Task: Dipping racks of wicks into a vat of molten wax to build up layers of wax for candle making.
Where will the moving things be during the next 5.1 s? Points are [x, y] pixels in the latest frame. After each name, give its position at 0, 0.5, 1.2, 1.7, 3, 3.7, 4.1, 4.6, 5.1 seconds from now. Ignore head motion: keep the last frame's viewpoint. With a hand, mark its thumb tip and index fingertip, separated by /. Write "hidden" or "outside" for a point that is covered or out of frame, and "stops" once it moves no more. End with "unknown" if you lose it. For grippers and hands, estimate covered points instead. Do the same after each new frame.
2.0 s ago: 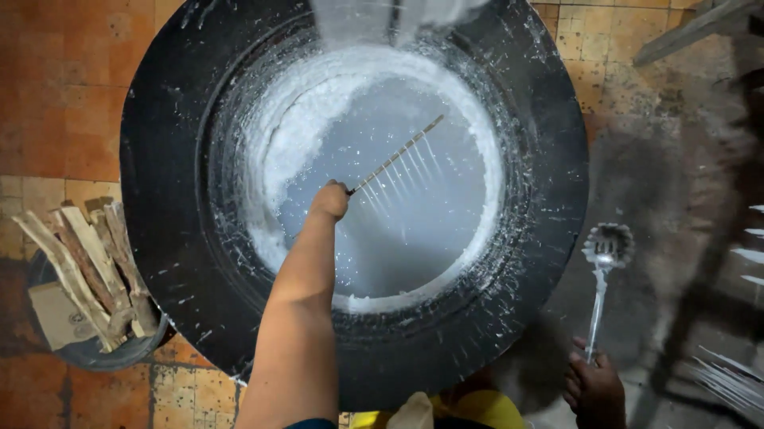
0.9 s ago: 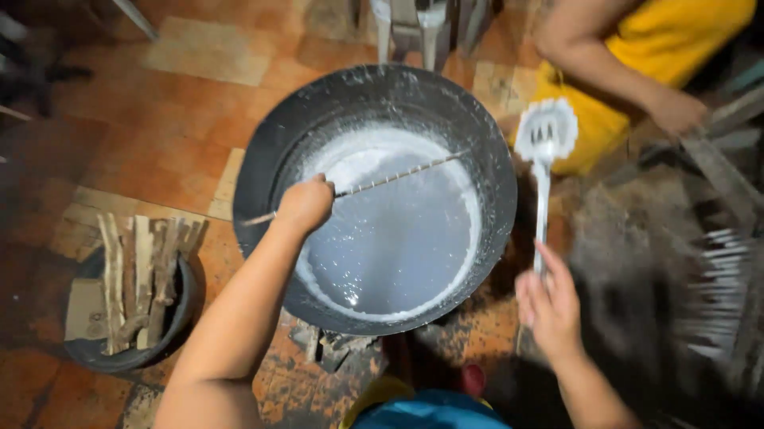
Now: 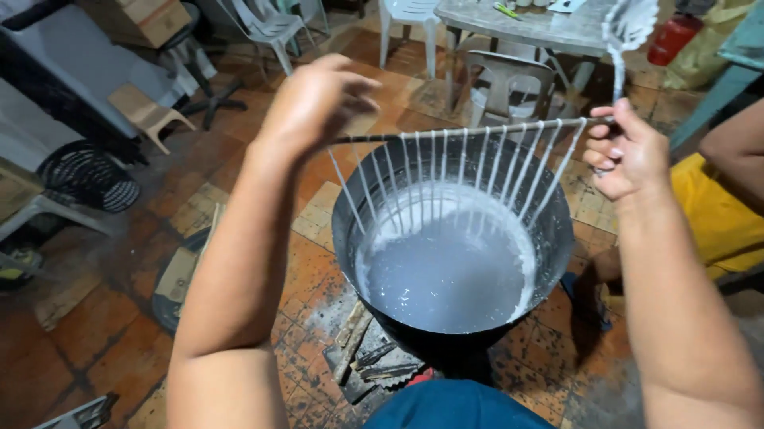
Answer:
wooden rod with wax-coated wicks: [448, 132] [466, 138] [461, 171] [453, 221] [452, 255] [432, 178] [435, 184] [427, 185] [427, 183]
wax-coated metal pasta spoon: [620, 66] [634, 71] [611, 128] [637, 212] [619, 324] [519, 235] [508, 285] [490, 214] [518, 253]
left hand: [367, 115]/[372, 94] [344, 154]/[348, 149] [406, 185]/[403, 179] [417, 235]/[409, 234] [426, 264]/[422, 264] [401, 195]/[397, 196] [402, 209]/[399, 210] [396, 213]/[393, 214] [395, 214]/[392, 214]
right hand: [618, 100]/[598, 114] [633, 101]/[615, 114] [611, 134]/[593, 147] [630, 238]/[653, 223] [585, 370]/[593, 360] [556, 254]/[548, 250] [524, 277]/[525, 281] [509, 223]/[504, 227] [524, 265]/[528, 271]

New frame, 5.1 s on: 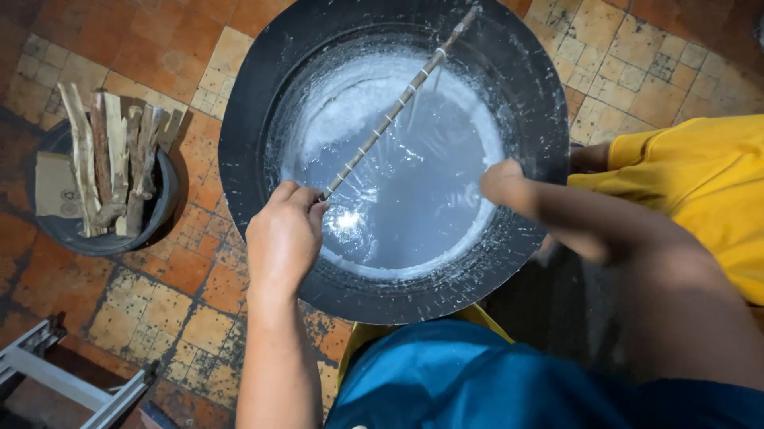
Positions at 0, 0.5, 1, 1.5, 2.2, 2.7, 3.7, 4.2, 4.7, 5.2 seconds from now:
wooden rod with wax-coated wicks: [371, 141] [366, 145] [367, 149] [359, 146] [371, 144] [419, 183] [399, 156] [347, 25] outside [379, 128]
wax-coated metal pasta spoon: [487, 167] [451, 148] [429, 216] [445, 215] [361, 237] [441, 271] [462, 257] [472, 228] [493, 209] [518, 216]
left hand: [324, 204]/[319, 199] [321, 203]/[316, 198] [321, 203]/[319, 199] [313, 194]/[311, 189] [322, 182]/[320, 177] [374, 213]/[370, 208] [366, 183]/[362, 181] [280, 58]/[279, 59] outside [324, 149]/[327, 151]
right hand: [492, 184]/[496, 189] [488, 159]/[488, 165] [455, 216]/[459, 221] [467, 211]/[468, 213] [394, 256]/[389, 254] [487, 310]/[471, 293] [514, 313]/[491, 285] [512, 293]/[507, 265] [517, 288]/[509, 268] [527, 297]/[515, 289]

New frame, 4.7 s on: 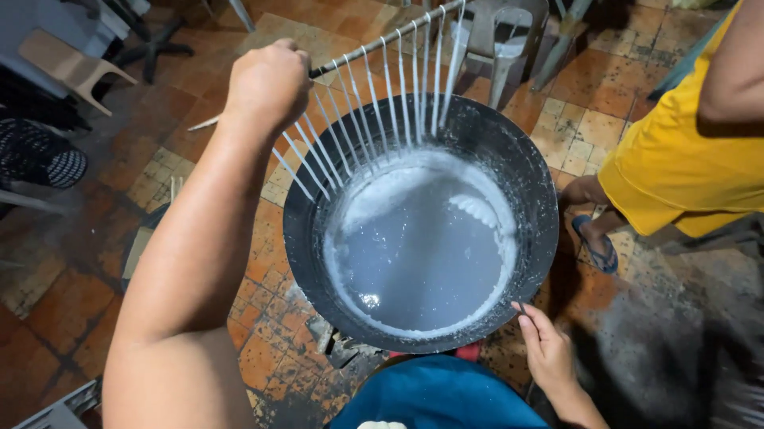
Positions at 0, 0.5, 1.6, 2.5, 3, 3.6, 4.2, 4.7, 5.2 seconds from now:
wooden rod with wax-coated wicks: [340, 62] [403, 188] [421, 214] [337, 66] [384, 154] [426, 225] [430, 221] [428, 199] [431, 194]
wax-coated metal pasta spoon: [497, 248] [520, 256] [531, 257] [541, 237] [562, 260] [571, 343] [577, 389] outside outside
left hand: [297, 74]/[298, 76] [360, 202]/[363, 205] [389, 234]/[386, 233] [301, 77]/[298, 79] [345, 166]/[344, 167] [394, 238]/[390, 239] [397, 236]/[391, 236] [383, 216]/[382, 214] [374, 213]/[374, 209]
right hand: [524, 319]/[517, 303] [536, 329]/[524, 323] [534, 326]/[524, 316] [536, 321]/[523, 306] [550, 341]/[536, 330] [537, 421]/[532, 404] outside outside outside

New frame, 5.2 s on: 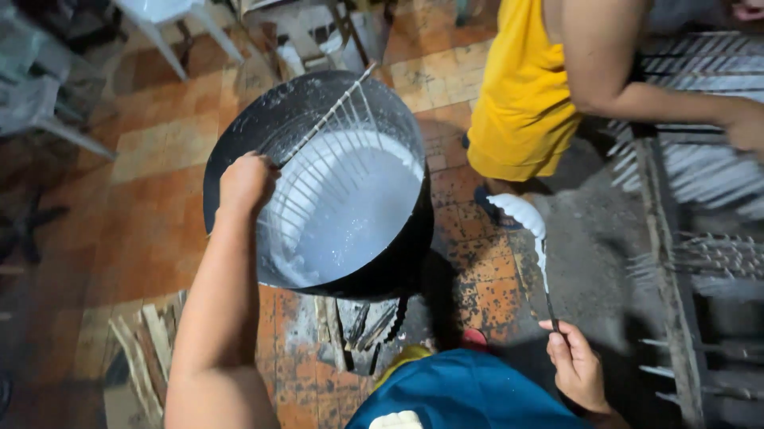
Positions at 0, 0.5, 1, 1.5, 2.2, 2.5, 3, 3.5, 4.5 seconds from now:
wooden rod with wax-coated wicks: [308, 135] [262, 177] [361, 244] outside hidden outside outside outside outside
wax-coated metal pasta spoon: [541, 256] [568, 386] outside outside outside outside outside outside outside
left hand: [275, 173]/[275, 173] [242, 185]/[241, 174] [284, 219]/[283, 202] [603, 411]/[607, 381] outside outside outside outside outside
right hand: [557, 338]/[544, 325] outside outside outside outside outside outside outside outside

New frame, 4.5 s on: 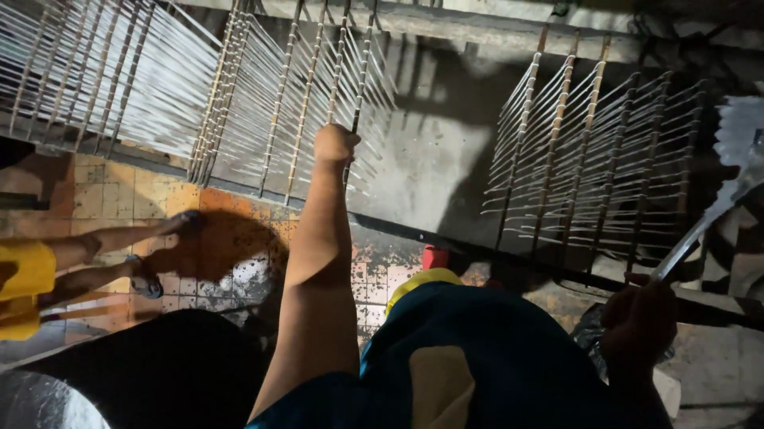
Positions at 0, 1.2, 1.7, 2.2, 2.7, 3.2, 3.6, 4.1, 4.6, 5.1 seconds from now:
wooden rod with wax-coated wicks: [359, 100] [375, 148] [375, 148] hidden hidden hidden hidden hidden hidden hidden
wax-coated metal pasta spoon: [716, 209] outside outside [336, 157] outside outside outside outside outside outside
wooden rod with thin wicks: [519, 143] [508, 134] [346, 151] outside outside outside outside outside outside outside
left hand: [358, 137]/[353, 142] [493, 214]/[485, 207] [321, 271]/[310, 256] outside outside outside outside outside outside outside
right hand: [634, 290]/[620, 292] outside/[739, 373] [718, 304]/[703, 271] [391, 228]/[367, 185] outside outside outside outside outside outside

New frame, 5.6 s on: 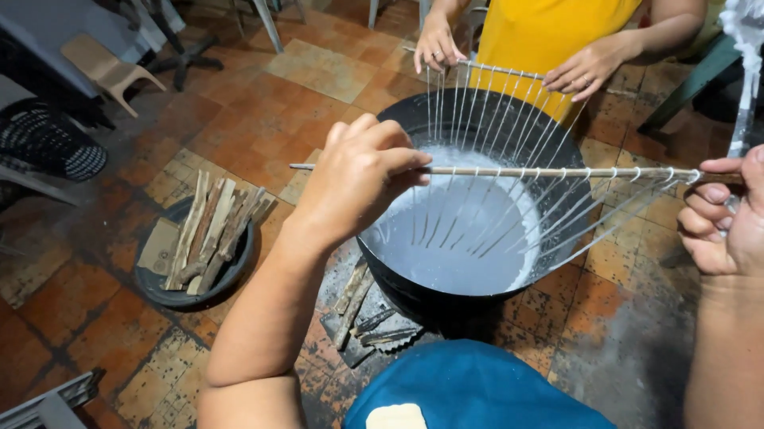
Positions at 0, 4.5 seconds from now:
wax-coated metal pasta spoon: [745, 113] [501, 242]
right hand: [750, 152]/[713, 171] [523, 234]/[517, 240]

